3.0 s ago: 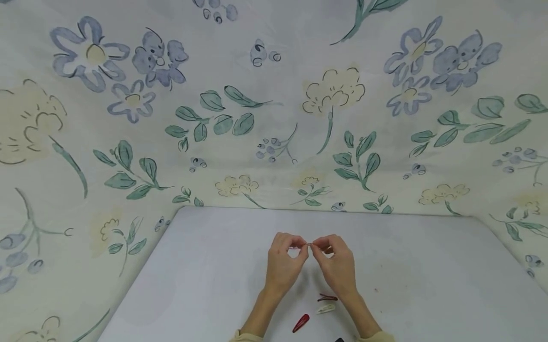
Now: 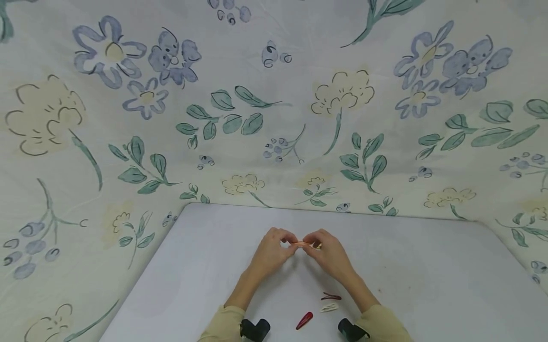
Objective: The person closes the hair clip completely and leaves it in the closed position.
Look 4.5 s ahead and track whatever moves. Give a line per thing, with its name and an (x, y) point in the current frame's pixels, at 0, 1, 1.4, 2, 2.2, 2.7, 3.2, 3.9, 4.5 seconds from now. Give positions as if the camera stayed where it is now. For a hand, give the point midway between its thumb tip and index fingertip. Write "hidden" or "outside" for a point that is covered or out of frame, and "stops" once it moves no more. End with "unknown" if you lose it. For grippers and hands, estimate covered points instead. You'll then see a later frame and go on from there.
left hand: (284, 243) (280, 249) (279, 250) (278, 250) (278, 249) (279, 252) (282, 257) (298, 277) (307, 289)
right hand: (289, 243) (285, 249) (286, 250) (286, 251) (287, 252) (293, 254) (307, 253) (321, 270) (322, 285)

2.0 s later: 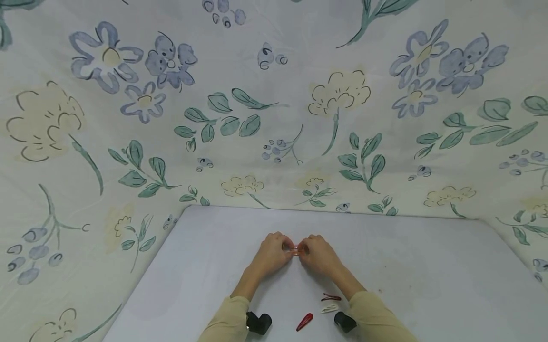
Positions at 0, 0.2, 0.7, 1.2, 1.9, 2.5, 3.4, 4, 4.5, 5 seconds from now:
dark red snap hair clip: (331, 297) (331, 297) (331, 297) (331, 297) (331, 297) (331, 297) (329, 297) (329, 295) (327, 281) (322, 267)
left hand: (278, 251) (278, 250) (279, 253) (282, 258) (298, 278) (308, 290) (309, 295) (309, 293) (307, 281) (301, 266)
right hand: (286, 252) (287, 253) (293, 255) (307, 253) (321, 271) (322, 286) (320, 296) (320, 294) (318, 280) (309, 265)

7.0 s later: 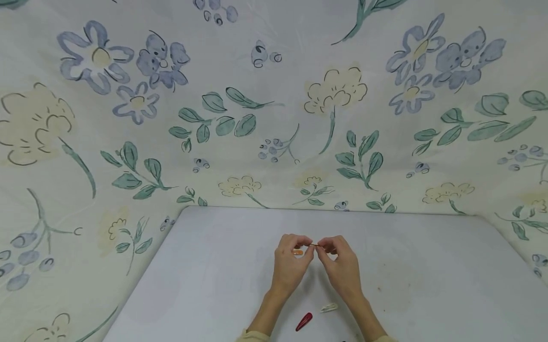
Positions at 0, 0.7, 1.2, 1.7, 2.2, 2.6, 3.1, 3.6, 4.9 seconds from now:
right hand: (304, 244) (304, 244) (303, 245) (304, 243) (305, 245) (305, 246) (303, 246) (305, 240) (313, 252)

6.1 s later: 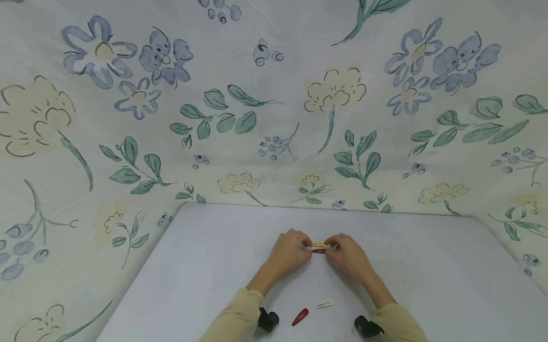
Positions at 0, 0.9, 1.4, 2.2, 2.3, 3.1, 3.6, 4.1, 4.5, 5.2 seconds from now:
red snap hair clip: (301, 316) (301, 316) (301, 316) (301, 316) (301, 316) (302, 314) (301, 312) (302, 300) (306, 287) (315, 263)
left hand: (296, 247) (286, 258) (278, 279) (283, 315) (283, 315) (282, 314) (282, 310) (282, 298) (287, 285) (297, 261)
right hand: (311, 247) (309, 257) (303, 273) (291, 306) (291, 307) (289, 313) (289, 311) (291, 302) (294, 286) (305, 260)

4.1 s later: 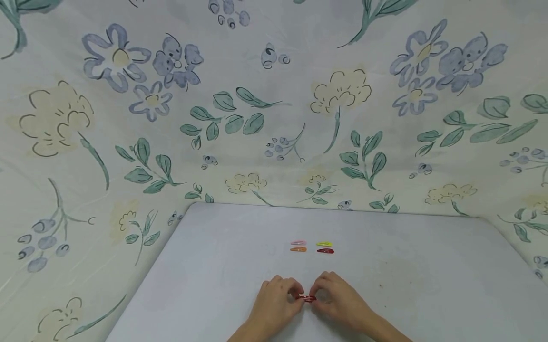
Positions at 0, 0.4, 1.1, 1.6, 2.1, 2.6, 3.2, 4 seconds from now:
red snap hair clip: (308, 298) (312, 285) (321, 261) (323, 247) stops
left hand: (289, 296) (294, 283) (304, 259) (306, 244) stops
right hand: (297, 299) (301, 284) (311, 259) (312, 246) stops

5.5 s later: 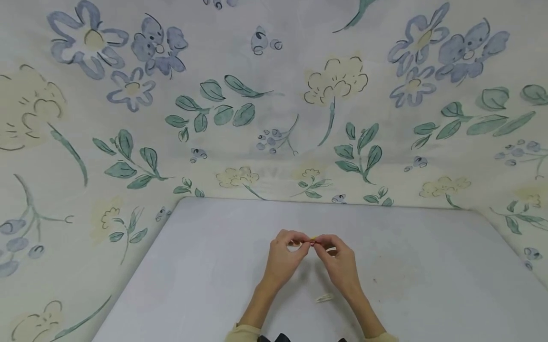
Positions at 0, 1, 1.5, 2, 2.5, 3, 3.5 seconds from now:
red snap hair clip: (312, 241) (299, 238) (294, 240) (293, 247) stops
left hand: (296, 240) (281, 237) (276, 241) (274, 246) stops
right hand: (301, 241) (288, 239) (284, 241) (282, 247) stops

